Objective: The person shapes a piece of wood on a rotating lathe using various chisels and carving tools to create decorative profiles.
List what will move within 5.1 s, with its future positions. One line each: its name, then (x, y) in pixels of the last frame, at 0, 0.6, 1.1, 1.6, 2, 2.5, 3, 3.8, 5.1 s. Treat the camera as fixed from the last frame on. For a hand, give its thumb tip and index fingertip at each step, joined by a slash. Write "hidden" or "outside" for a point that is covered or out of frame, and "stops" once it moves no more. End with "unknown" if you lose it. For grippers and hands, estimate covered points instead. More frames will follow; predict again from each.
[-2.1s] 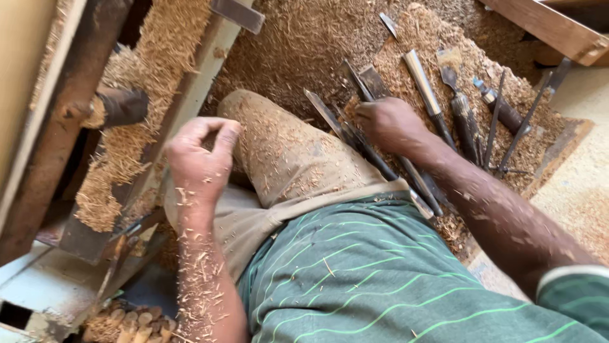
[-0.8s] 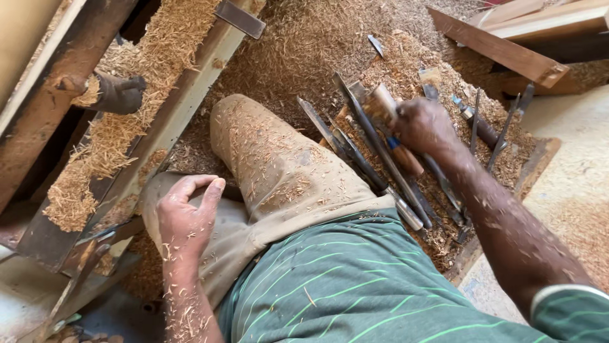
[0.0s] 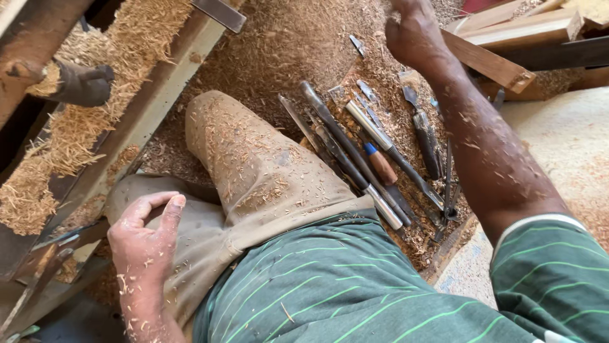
dark flat tapered steel turning blade: hidden (375, 95) (417, 60) outside outside outside outside outside outside
left hand: (179, 199)/(172, 195) (200, 171)/(194, 165) (271, 141)/(264, 137) outside outside outside outside outside outside
right hand: (394, 16)/(388, 17) (362, 90)/(361, 90) (393, 76)/(392, 73) (283, 21)/outside outside outside outside outside outside

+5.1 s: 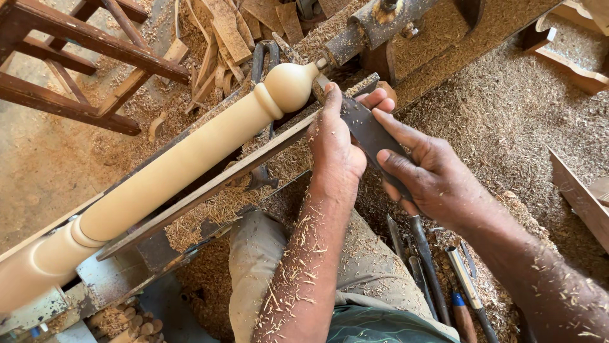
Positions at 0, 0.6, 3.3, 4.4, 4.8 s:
dark flat tapered steel turning blade: (372, 136) (395, 113) (495, 270) stops
left hand: (327, 87)/(374, 90) (325, 88)/(355, 90) unknown
right hand: (377, 154)/(375, 110) (409, 125)/(383, 98) (442, 310)/(448, 304) (447, 324)/(461, 318) (448, 315)/(453, 281)

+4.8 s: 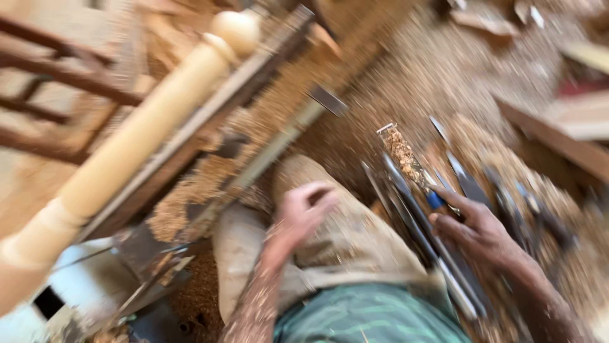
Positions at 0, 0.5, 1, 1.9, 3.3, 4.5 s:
flat chisel with blue collar and wooden handle: (427, 191) (343, 41) (328, 11) (327, 1) stops
left hand: (336, 193)/(331, 183) (295, 25)/(308, 36) (282, 7)/(295, 20) (284, 4)/(306, 21) outside/(313, 13) outside/(314, 16)
right hand: (433, 216)/(430, 188) (362, 52)/(345, 29) (350, 15)/(332, 3) outside outside outside

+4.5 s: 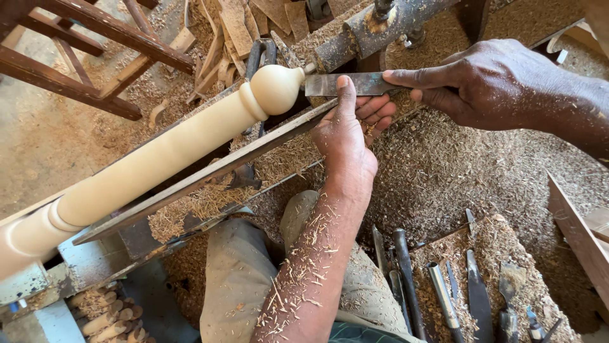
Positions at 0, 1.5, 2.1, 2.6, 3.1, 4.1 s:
flat chisel with blue collar and wooden handle: (392, 83) (389, 86) (390, 92) (390, 85) (398, 103) (465, 302)
left hand: (345, 80)/(365, 97) (345, 81)/(361, 95) (342, 85)/(357, 100) (341, 82)/(363, 96) (362, 119)/(377, 125) (299, 77)/(293, 72)
right hand: (420, 100)/(393, 77) (420, 99)/(391, 81) (415, 109)/(387, 85) (418, 102)/(389, 78) (430, 130)/(404, 102) (450, 314)/(451, 301)

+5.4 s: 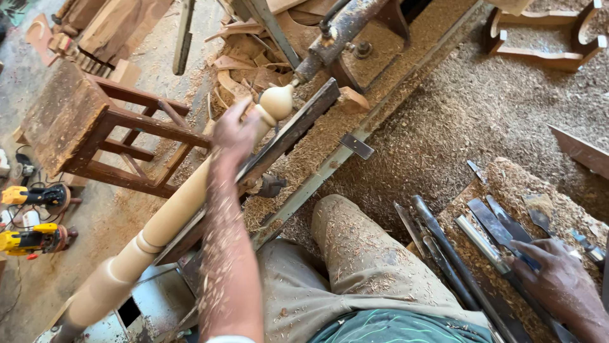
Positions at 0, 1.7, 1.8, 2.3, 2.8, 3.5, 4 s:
flat chisel with blue collar and wooden handle: (516, 250) (521, 261) (521, 261) (519, 251) (362, 119) (343, 94) (343, 97)
left hand: (255, 112)/(248, 99) (284, 126)/(280, 116) (280, 124)/(275, 113) (295, 97)/(287, 97) (325, 113)/(341, 123) (305, 100)/(321, 104) (304, 101)/(320, 108)
right hand: (512, 263)/(517, 247) outside (595, 270)/(602, 255) (523, 272)/(530, 250) (378, 135)/(364, 110) (361, 100)/(337, 87) (361, 107)/(339, 93)

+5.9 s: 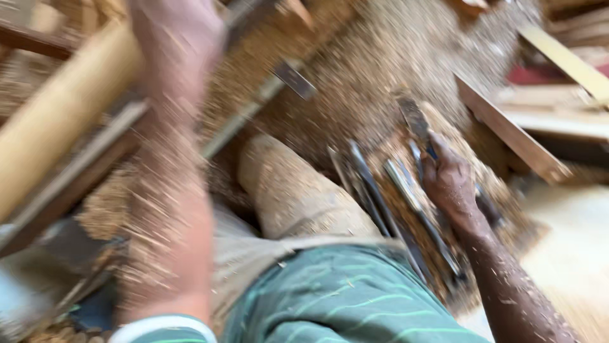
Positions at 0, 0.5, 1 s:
flat chisel with blue collar and wooden handle: (427, 145) (439, 193) (441, 200)
right hand: (424, 156)/(429, 132) (428, 207)/(433, 192) (350, 172)/(353, 166)

